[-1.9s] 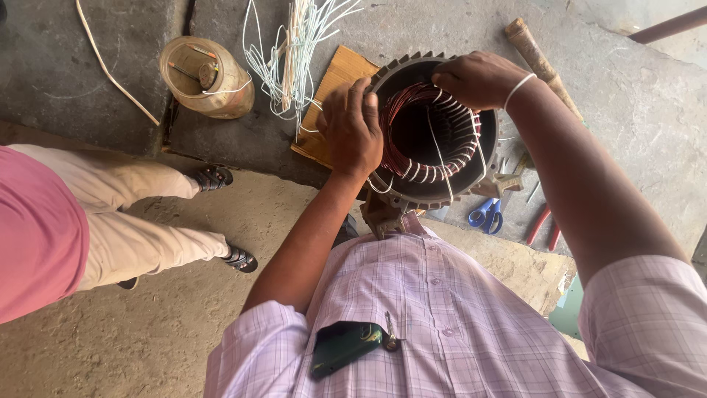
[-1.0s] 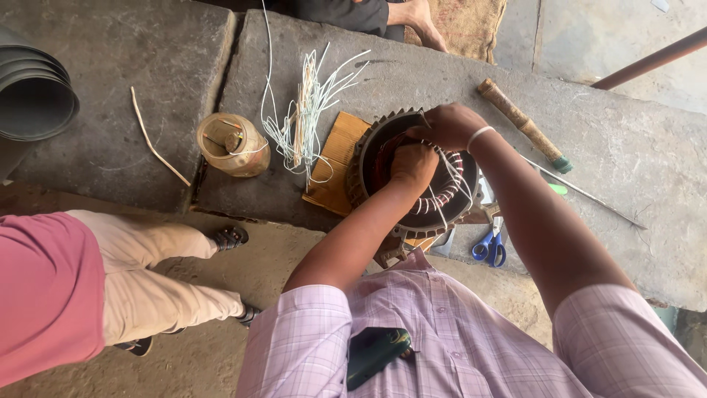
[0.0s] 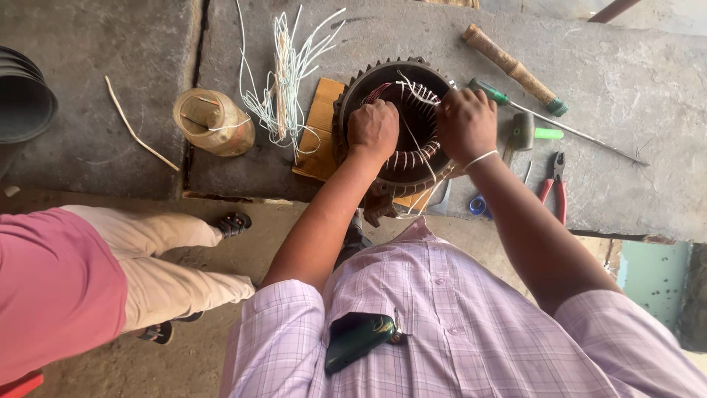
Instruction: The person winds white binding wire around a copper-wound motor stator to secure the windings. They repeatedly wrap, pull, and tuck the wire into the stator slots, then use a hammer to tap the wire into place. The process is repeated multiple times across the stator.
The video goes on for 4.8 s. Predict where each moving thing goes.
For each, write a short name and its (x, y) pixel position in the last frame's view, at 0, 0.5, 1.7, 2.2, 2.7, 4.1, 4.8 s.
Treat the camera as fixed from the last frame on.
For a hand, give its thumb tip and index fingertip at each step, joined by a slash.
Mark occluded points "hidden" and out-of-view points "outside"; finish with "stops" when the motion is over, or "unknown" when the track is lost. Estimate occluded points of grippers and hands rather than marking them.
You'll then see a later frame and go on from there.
white binding cord: (418, 147) (417, 127) (466, 200) (460, 244) (491, 251) (459, 254) (440, 236)
left hand: (387, 111)/(384, 115) (377, 193)/(384, 196) (401, 32)/(398, 36) (389, 67)/(388, 67) (397, 70)/(405, 54) (362, 94)/(383, 79) (367, 115)/(360, 114)
right hand: (436, 105)/(446, 104) (426, 169)/(401, 145) unknown

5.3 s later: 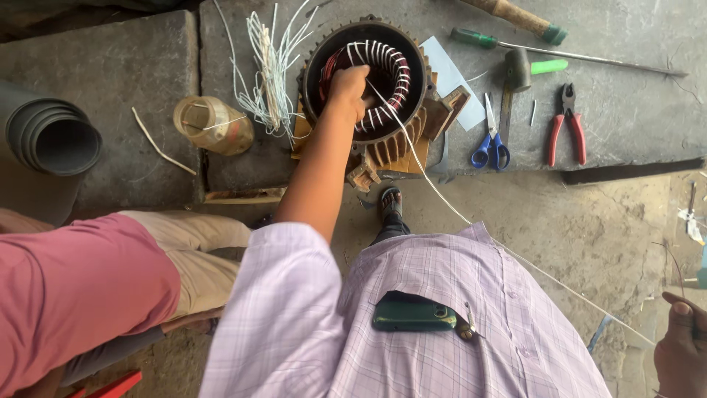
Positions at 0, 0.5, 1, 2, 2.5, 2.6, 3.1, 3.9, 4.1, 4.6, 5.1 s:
white binding cord: (447, 203) (440, 197) (421, 170) (392, 107) (396, 85) (401, 86) (407, 87) (414, 91) (415, 91) (418, 101) (386, 87)
left hand: (363, 63)/(358, 68) (361, 89)/(360, 84) (524, 230)/(538, 205) (373, 132)/(376, 141) (333, 102)/(311, 85) (331, 107)/(316, 90) (326, 108)/(318, 93) (323, 105)/(319, 90) (351, 95)/(347, 87) (389, 93)/(391, 99) (356, 146)/(361, 144)
right hand: (679, 307)/(662, 301) (649, 317)/(641, 311) (535, 222)/(533, 215) (408, 106)/(414, 102) (363, 22)/(370, 25) (367, 31)/(370, 32) (365, 40)/(369, 41) (367, 42)/(374, 40) (364, 43)/(365, 40) (368, 45)/(377, 47) (376, 76)/(350, 29)

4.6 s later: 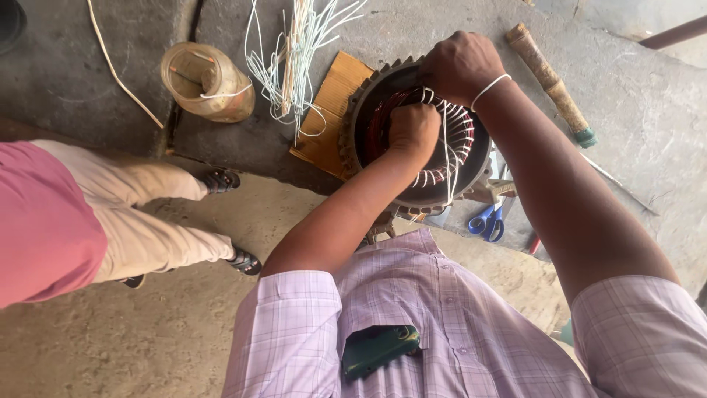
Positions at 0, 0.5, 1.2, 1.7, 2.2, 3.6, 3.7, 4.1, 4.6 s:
white binding cord: (446, 149) (452, 163) (481, 223) (490, 243) (488, 247) (456, 202) (459, 199) (458, 190) (446, 167)
left hand: (418, 123)/(418, 130) (383, 194)/(387, 191) (426, 42)/(423, 48) (404, 57)/(402, 59) (396, 71)/(398, 59) (433, 237)/(427, 236) (436, 232)/(432, 233) (406, 194)/(395, 184) (353, 252)/(349, 244)
right hand: (424, 71)/(431, 77) (455, 158)/(459, 107) (648, 368)/(612, 344) unknown

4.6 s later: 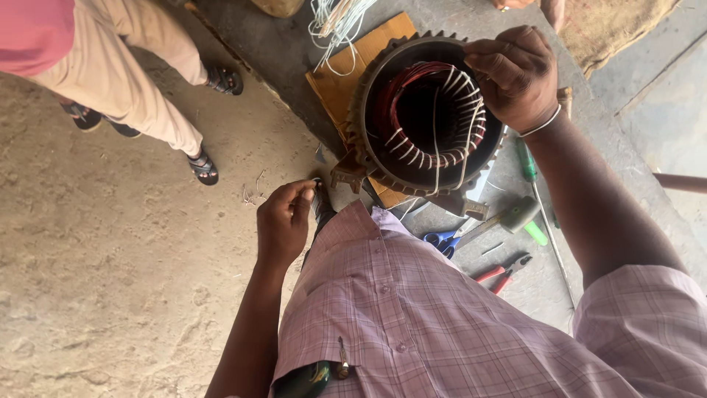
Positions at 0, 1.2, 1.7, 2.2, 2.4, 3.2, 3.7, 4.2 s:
white binding cord: (437, 160) (438, 160) (461, 147) (428, 164) (428, 166) (445, 152) (447, 149) (439, 141)
left hand: (311, 190)/(312, 182) (342, 155)/(345, 144) (428, 105)/(430, 87) (410, 72)/(421, 64) (406, 84)/(417, 74) (420, 97)/(417, 99) (422, 97)/(419, 101) (399, 212)/(387, 212)
right hand: (473, 63)/(474, 64) (466, 54)/(470, 54) (458, 52)/(457, 40) (460, 55)/(460, 46) (460, 58)/(463, 49) (449, 56)/(442, 54) (448, 51)/(443, 47) (453, 182)/(450, 128)

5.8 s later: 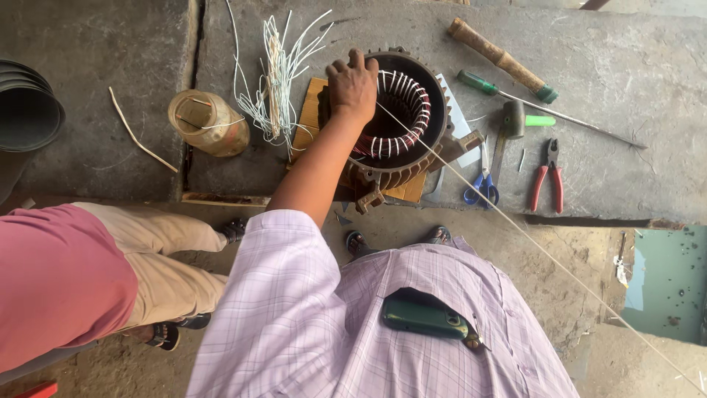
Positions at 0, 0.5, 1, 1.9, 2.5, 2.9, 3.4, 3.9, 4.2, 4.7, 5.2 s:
white binding cord: (497, 208) (498, 174) (504, 119) (426, 104) (418, 102) (414, 103) (414, 102) (420, 104) (421, 105) (428, 107) (440, 108)
left hand: (360, 86)/(363, 63) (366, 90)/(375, 75) (347, 70)/(365, 20) (419, 152)/(417, 153) (373, 114)/(380, 123) (340, 114)/(334, 104) (351, 164)/(333, 152) (356, 162)/(338, 151) (356, 162)/(339, 151) (353, 160)/(337, 148) (389, 108)/(392, 112)

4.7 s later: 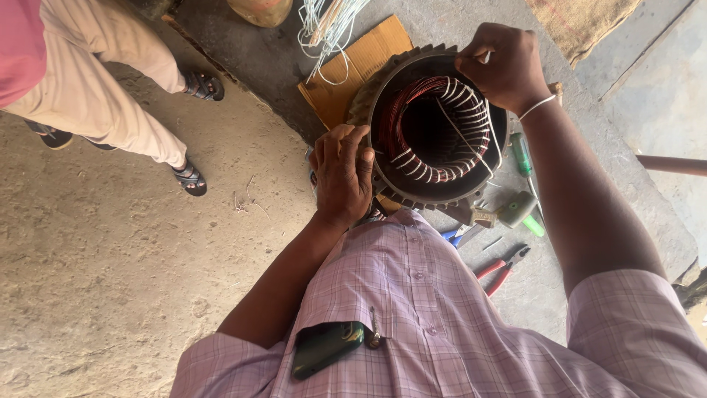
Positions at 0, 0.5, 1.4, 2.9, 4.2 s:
white binding cord: (472, 149) (478, 155) (449, 166) hidden (486, 211)
left hand: (372, 149)/(366, 124) (437, 111)/(436, 118) (418, 284)/(414, 283) (456, 88)/(453, 65) (441, 156)/(435, 158)
right hand: (458, 58)/(468, 65) (447, 62)/(452, 58) (452, 232)/(442, 224) unknown

